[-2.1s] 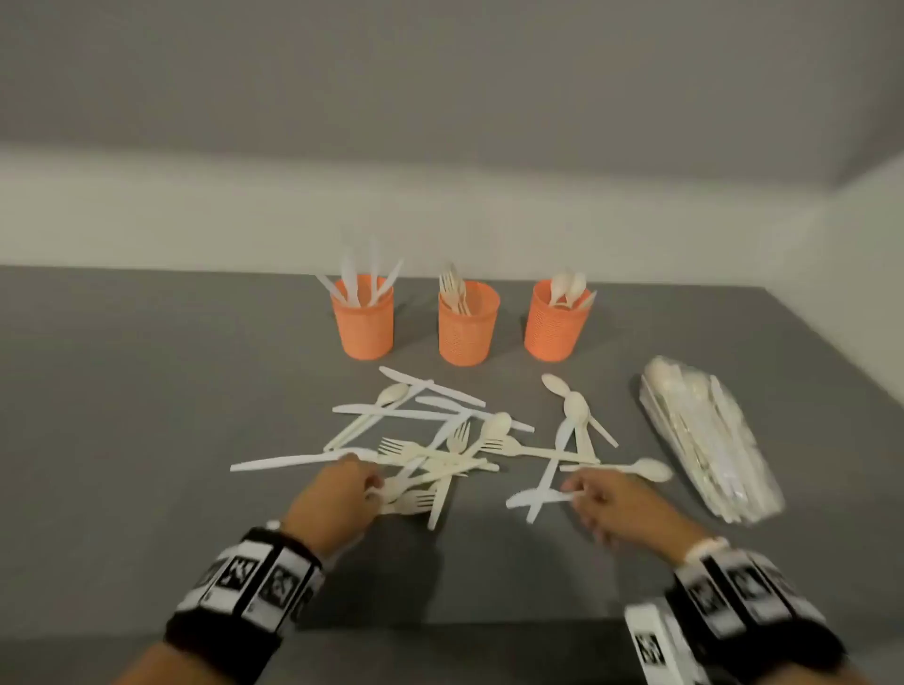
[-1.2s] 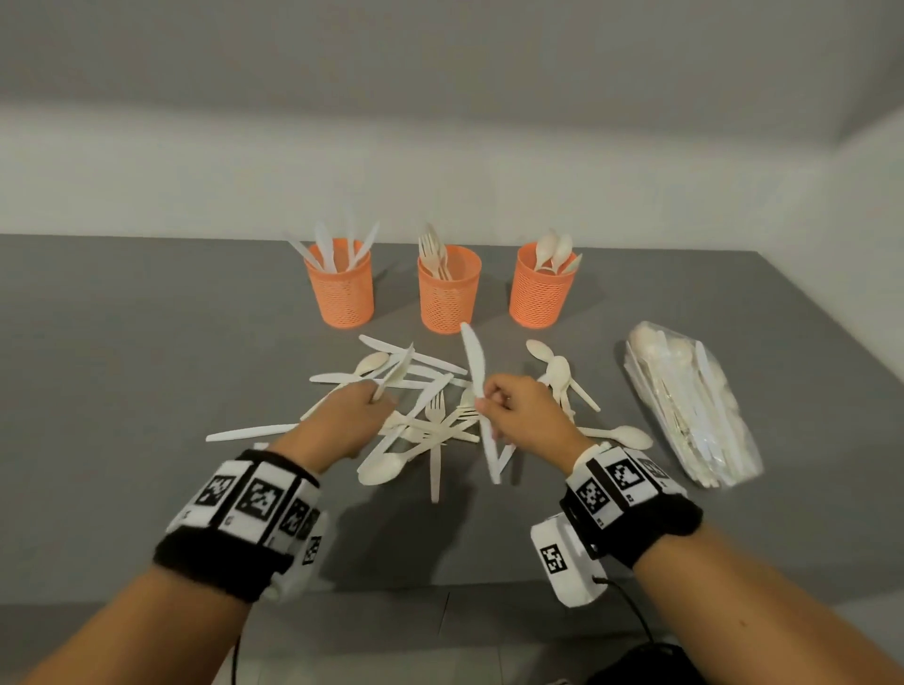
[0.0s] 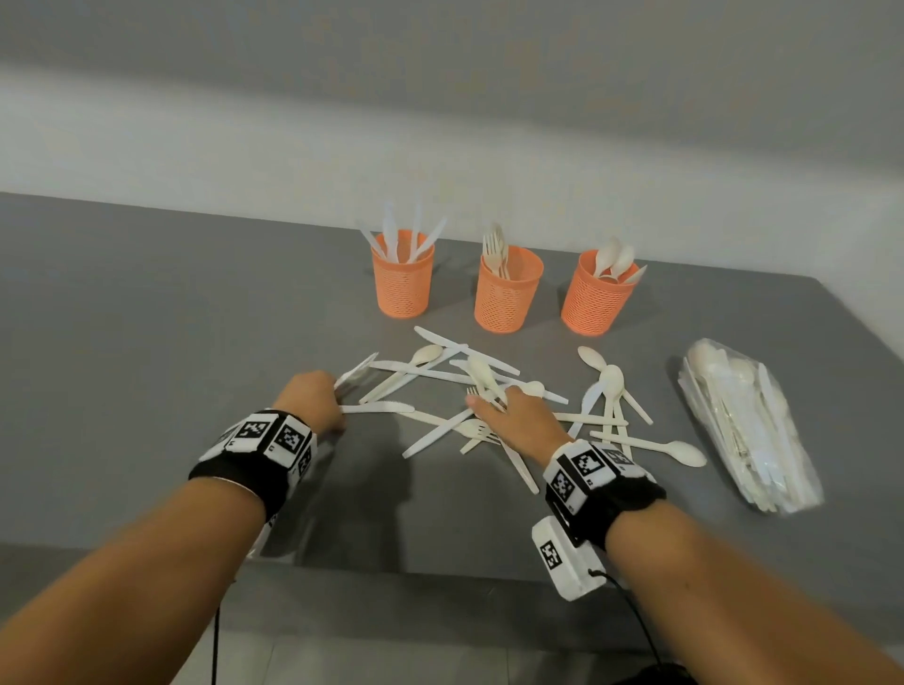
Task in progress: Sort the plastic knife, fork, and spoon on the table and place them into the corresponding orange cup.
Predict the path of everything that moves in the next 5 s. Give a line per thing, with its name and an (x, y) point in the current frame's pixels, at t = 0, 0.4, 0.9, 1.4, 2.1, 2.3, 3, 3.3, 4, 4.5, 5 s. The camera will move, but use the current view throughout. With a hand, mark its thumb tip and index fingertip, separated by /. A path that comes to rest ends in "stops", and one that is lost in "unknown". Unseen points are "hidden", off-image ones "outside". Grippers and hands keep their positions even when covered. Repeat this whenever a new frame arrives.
bunch of plastic forks and mixed cutlery: (333, 388) (333, 401) (361, 385) (344, 377) (378, 385) (385, 388) (398, 388) (447, 346) (479, 311) (449, 293) (418, 298)
left hand: (341, 425)/(335, 409) (342, 417)/(332, 421) (407, 349)/(394, 385) (362, 350)/(356, 371) (402, 363)/(396, 381) (409, 367)/(399, 387) (426, 368)/(419, 385) (465, 322)/(491, 333) (495, 309)/(502, 302) (480, 280)/(482, 281) (439, 288)/(438, 277)
right hand: (472, 399)/(494, 412) (467, 408)/(472, 412) (399, 359)/(395, 362) (452, 402)/(458, 411) (485, 459)/(530, 388) (498, 454)/(547, 400) (520, 371)/(513, 359) (484, 300)/(469, 298) (483, 324)/(482, 315) (467, 325)/(464, 319) (436, 306)/(431, 308)

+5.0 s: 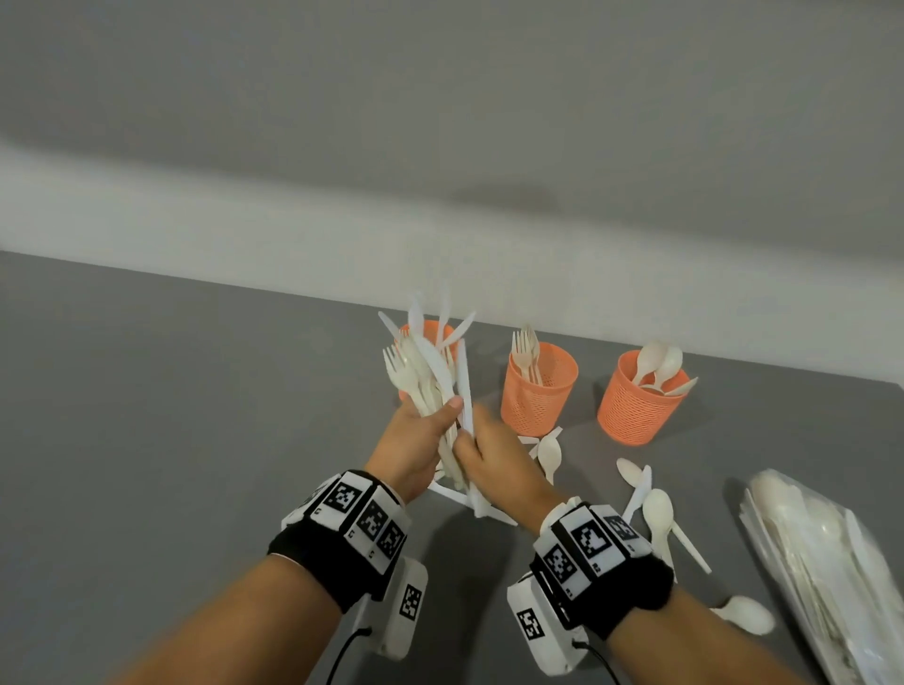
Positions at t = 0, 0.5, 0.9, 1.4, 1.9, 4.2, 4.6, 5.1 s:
bunch of plastic forks and mixed cutlery: (435, 407) (379, 389) (360, 381) (417, 377) (481, 377) hidden hidden hidden
bunch of white plastic knives: (468, 417) (478, 285) (445, 318) hidden hidden hidden hidden hidden
left hand: (458, 397)/(459, 380) (399, 375)/(406, 373) (375, 358)/(394, 368) (428, 380)/(453, 374) (485, 372)/(509, 373) unknown
right hand: (454, 420)/(449, 418) (467, 299)/(458, 293) (436, 300)/(446, 281) (412, 353)/(404, 357) (484, 344)/(464, 351) unknown

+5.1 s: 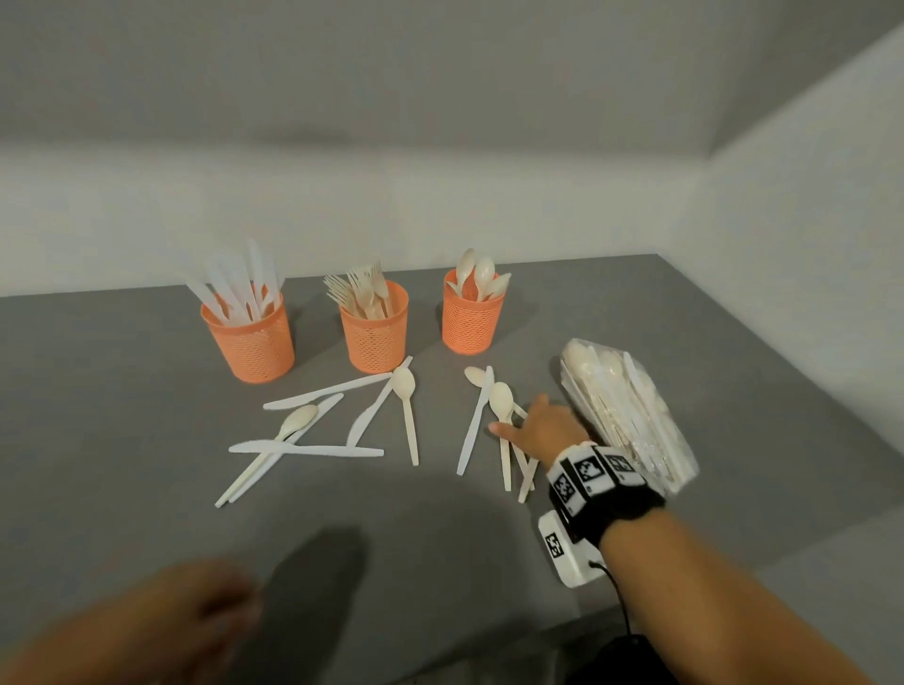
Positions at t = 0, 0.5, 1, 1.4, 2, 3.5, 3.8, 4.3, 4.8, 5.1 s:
bunch of plastic spoons and mixed cutlery: hidden (513, 418) (507, 400) (491, 360) (288, 376) (184, 427) (167, 440) (195, 420) (121, 441) (113, 444)
white plastic knife: (307, 449) (306, 454) (313, 473) (334, 438) hidden hidden hidden hidden hidden hidden
white plastic knife: (379, 403) (379, 403) (379, 403) (379, 403) (379, 403) (379, 403) (407, 405) hidden hidden hidden
white plastic knife: (285, 446) (285, 446) (285, 446) (285, 446) (285, 446) (285, 446) (285, 446) (277, 446) (268, 445) (313, 448)
cream plastic spoon: (270, 452) (270, 452) (270, 452) (270, 452) (270, 452) (270, 452) (270, 452) (265, 448) (261, 445) (287, 432)
cream plastic spoon: (408, 414) (408, 414) (408, 414) (408, 414) hidden (375, 389) (384, 406) hidden hidden hidden

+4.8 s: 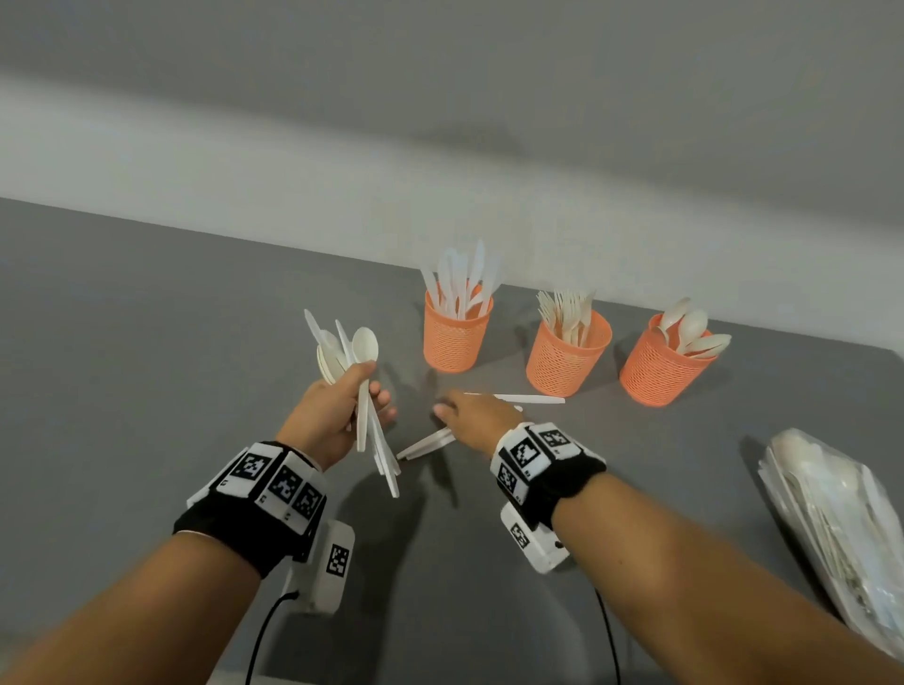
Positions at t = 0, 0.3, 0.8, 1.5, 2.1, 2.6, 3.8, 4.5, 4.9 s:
bunch of plastic spoons and mixed cutlery: (359, 395) (356, 396) (383, 397) (397, 399) (416, 378) (434, 377) (406, 346) (386, 320) (382, 312)
bunch of white plastic knives: hidden hidden hidden (494, 421) (455, 352) (462, 284) (519, 197) (476, 255) hidden
white plastic knife: (508, 398) (508, 398) (488, 394) hidden hidden hidden hidden hidden hidden
white plastic knife: (452, 435) (484, 450) (482, 422) hidden hidden hidden hidden hidden hidden
cream plastic spoon: (446, 432) (466, 427) (495, 420) hidden hidden hidden hidden hidden hidden
left hand: (374, 361)/(377, 380) (378, 363)/(373, 383) (409, 375)/(401, 392) (422, 378)/(417, 389) (442, 358)/(447, 358) (465, 371)/(466, 343) (414, 356)/(416, 345) (400, 301)/(414, 304) (397, 297)/(402, 288)
right hand: (440, 404)/(446, 405) (481, 445)/(469, 414) (492, 427)/(501, 395) (502, 432)/(495, 432) (436, 364)/(425, 343) (431, 298)/(440, 312) (498, 182)/(481, 208) (464, 227)/(471, 211) (420, 291)/(416, 277)

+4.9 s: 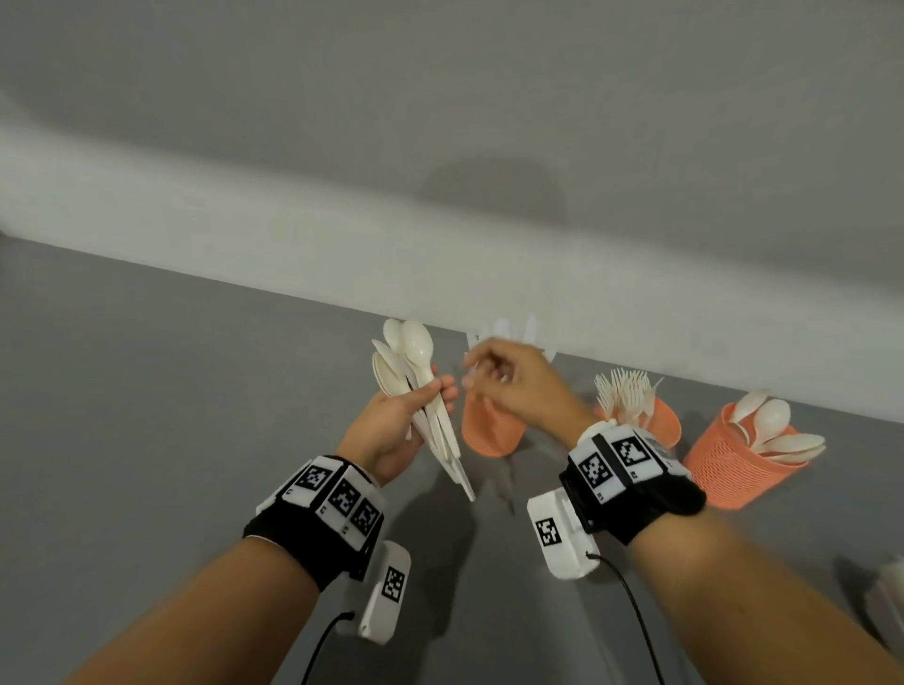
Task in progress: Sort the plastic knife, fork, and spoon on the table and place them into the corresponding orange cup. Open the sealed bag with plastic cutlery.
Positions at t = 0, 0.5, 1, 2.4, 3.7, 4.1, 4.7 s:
bunch of plastic spoons and mixed cutlery: (422, 398) (419, 396) (441, 399) hidden (765, 428) stops
white plastic knife: hidden (479, 460) (569, 330) hidden hidden hidden hidden
left hand: (440, 381)/(446, 372) (433, 371)/(442, 368) (466, 388)/(463, 393) unknown
right hand: (466, 377)/(462, 362) (481, 486)/(460, 462) (561, 329)/(554, 328) unknown

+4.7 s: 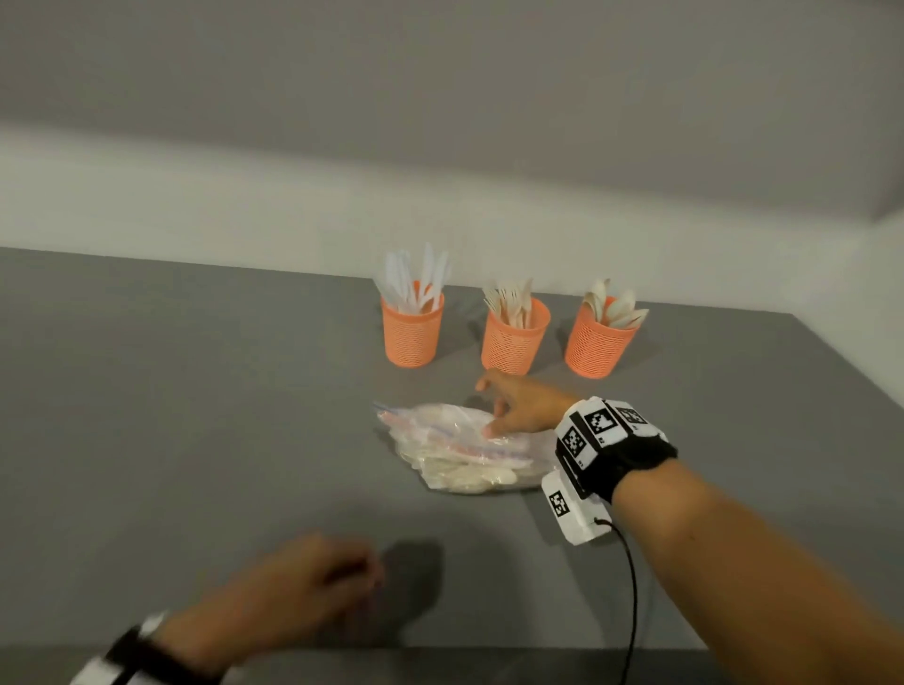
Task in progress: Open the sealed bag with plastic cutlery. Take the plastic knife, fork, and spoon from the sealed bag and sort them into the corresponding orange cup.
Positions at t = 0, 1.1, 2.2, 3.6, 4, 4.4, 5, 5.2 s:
clear zip bag of plastic cutlery: hidden (508, 471) (499, 430) (491, 402) (483, 431) (467, 455) (471, 433) (474, 443)

